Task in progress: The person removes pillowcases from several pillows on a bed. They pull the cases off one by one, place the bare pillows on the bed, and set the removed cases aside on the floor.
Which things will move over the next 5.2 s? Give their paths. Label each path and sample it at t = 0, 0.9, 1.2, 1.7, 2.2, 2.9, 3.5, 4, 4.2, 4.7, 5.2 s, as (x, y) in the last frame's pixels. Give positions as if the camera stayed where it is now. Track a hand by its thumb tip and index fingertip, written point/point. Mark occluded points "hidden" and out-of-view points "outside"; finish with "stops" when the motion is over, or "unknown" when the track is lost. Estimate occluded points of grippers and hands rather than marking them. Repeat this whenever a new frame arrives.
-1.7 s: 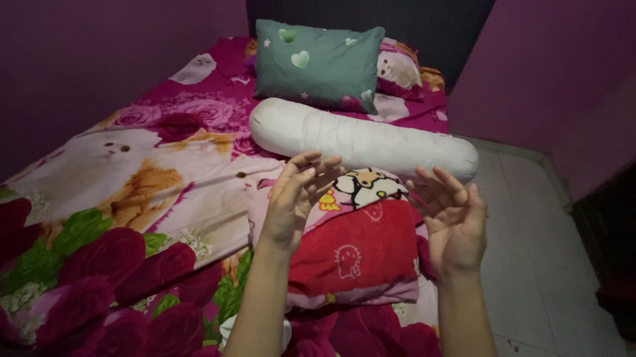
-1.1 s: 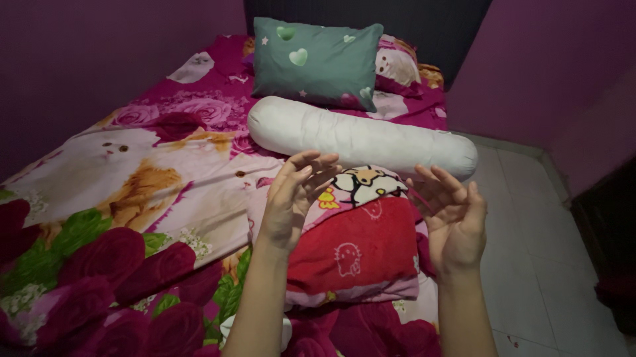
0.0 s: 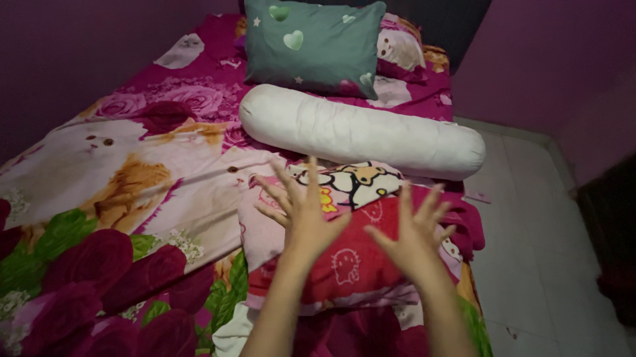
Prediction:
red and pink Hello Kitty blanket: (348, 238) (348, 238) (339, 240) (346, 201) (385, 223) (315, 264) (326, 253) (391, 275) outside outside outside
left hand: (347, 220)/(309, 162) (341, 244)/(337, 209) (343, 224)/(335, 217) (274, 107)/(260, 114) (232, 109)/(217, 116) (263, 265)/(280, 251) (310, 220)/(319, 202) (385, 235)/(428, 185) (485, 339)/(564, 283) outside outside
right hand: (364, 229)/(412, 181) (373, 241)/(412, 208) (386, 246)/(397, 245) (389, 158)/(413, 158) (493, 166)/(518, 162) (365, 206)/(370, 184) (378, 217)/(381, 220) (503, 245)/(478, 215) outside/(596, 315) outside outside

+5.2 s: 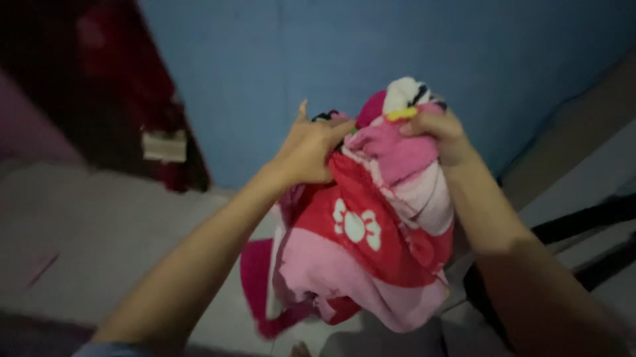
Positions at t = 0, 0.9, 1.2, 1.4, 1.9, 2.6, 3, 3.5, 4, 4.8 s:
red and pink Hello Kitty blanket: (358, 213) (489, 281) stops
left hand: (338, 170)/(355, 126) (459, 218)/(466, 184) (522, 223)/(539, 191) (571, 233)/(591, 205) (408, 180)/(387, 156) (265, 194)/(269, 180) (253, 126)/(258, 113) (228, 93)/(220, 90) (146, 59)/(144, 59) (143, 144)/(128, 152)
right hand: (409, 130)/(396, 111) (479, 206)/(469, 193) (526, 245)/(519, 216) (561, 240)/(561, 220) (438, 174)/(432, 149) (330, 156)/(316, 148) (312, 102)/(297, 99) (271, 70)/(257, 70) (190, 41)/(178, 42) (123, 70)/(115, 77)

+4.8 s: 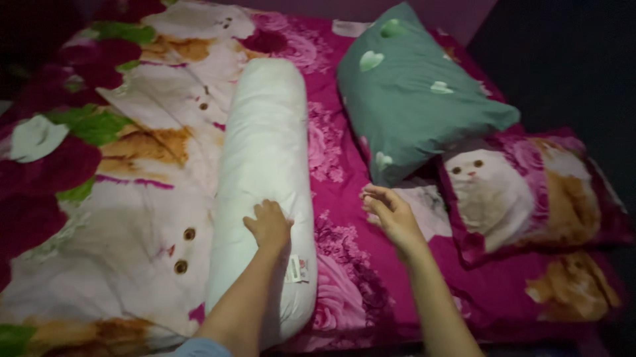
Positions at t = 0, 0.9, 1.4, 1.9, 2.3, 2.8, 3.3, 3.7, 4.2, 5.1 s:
white bolster pillow: (265, 188) (236, 226) (118, 333) (139, 268) outside outside hidden hidden hidden hidden
left hand: (291, 222)/(276, 204) (236, 217)/(230, 227) (85, 351)/(56, 347) outside outside outside outside unknown
right hand: (370, 200)/(366, 191) (285, 230)/(290, 223) (234, 230)/(212, 230) (238, 226)/(220, 226) (167, 247)/(150, 251) outside outside outside outside outside

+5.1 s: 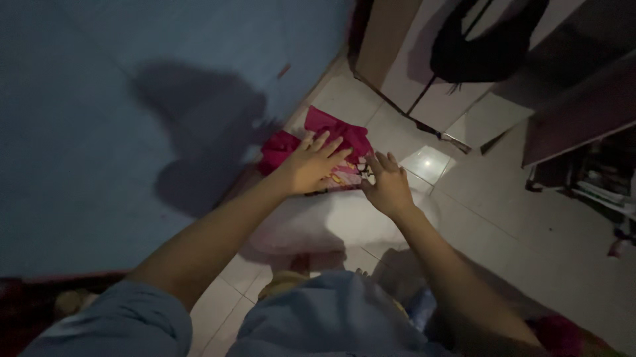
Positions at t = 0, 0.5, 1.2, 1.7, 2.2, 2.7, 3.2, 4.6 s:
left hand: (330, 183)/(347, 149) (391, 179)/(407, 151) outside outside unknown
right hand: (363, 183)/(368, 158) (412, 204)/(432, 188) outside outside unknown

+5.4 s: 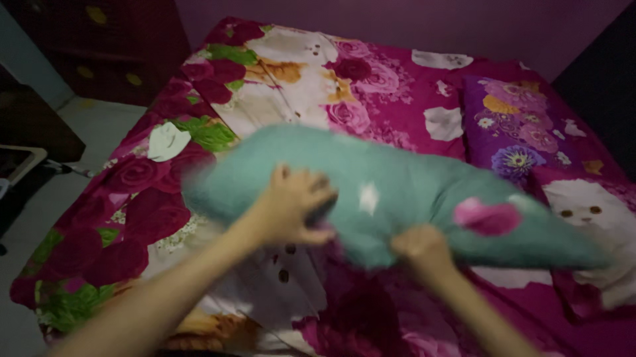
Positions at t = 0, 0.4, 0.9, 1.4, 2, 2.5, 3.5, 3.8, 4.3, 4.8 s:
green pillowcase with hearts: (378, 198) (353, 256) (354, 258) (356, 257) (354, 255) (362, 249) (402, 210) (376, 231) (372, 234) (334, 231)
left hand: (321, 239)/(332, 193) (317, 266)/(326, 239) (267, 229)/(252, 218) (246, 237)/(244, 240) (319, 259)/(311, 219) (333, 283)/(330, 216) (349, 197)/(329, 175) (280, 234)/(285, 219) (264, 238)/(271, 229) (230, 196)/(227, 188)
right hand: (402, 254)/(405, 253) (388, 273)/(391, 265) (399, 269)/(411, 249) (366, 264)/(376, 237) (440, 273)/(465, 263) (456, 243)/(457, 239) (341, 246)/(336, 209) (331, 253)/(332, 230) (293, 284)/(308, 240) (433, 261)/(451, 251)

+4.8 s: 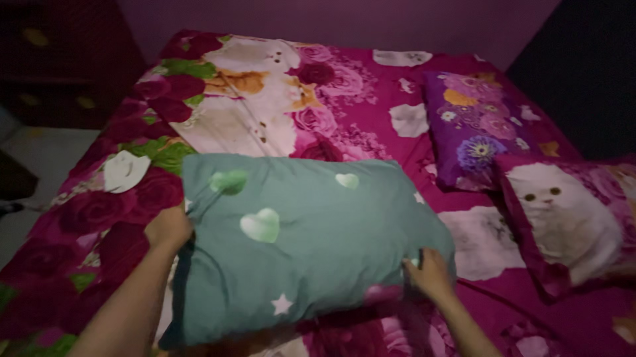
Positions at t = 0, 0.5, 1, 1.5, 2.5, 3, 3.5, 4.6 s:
green pillowcase with hearts: (303, 243) (304, 242) (291, 244) (286, 248) (286, 245) (263, 246) (240, 251) (255, 263)
white pillow: hidden hidden (388, 235) (391, 261) (372, 270) (329, 253) (306, 283) (340, 268)
left hand: (187, 220)/(183, 212) (341, 221)/(327, 200) (346, 233)/(352, 215) (335, 245)/(344, 227) (371, 290)/(376, 287) (305, 278)/(327, 271) (341, 182)/(319, 155) (363, 179)/(361, 165)
right hand: (405, 260)/(422, 248) (376, 236)/(383, 225) (385, 276)/(402, 267) (414, 303)/(414, 302) (396, 248)/(407, 225) (382, 201)/(374, 192) (348, 193)/(340, 188) (325, 285)/(371, 239)

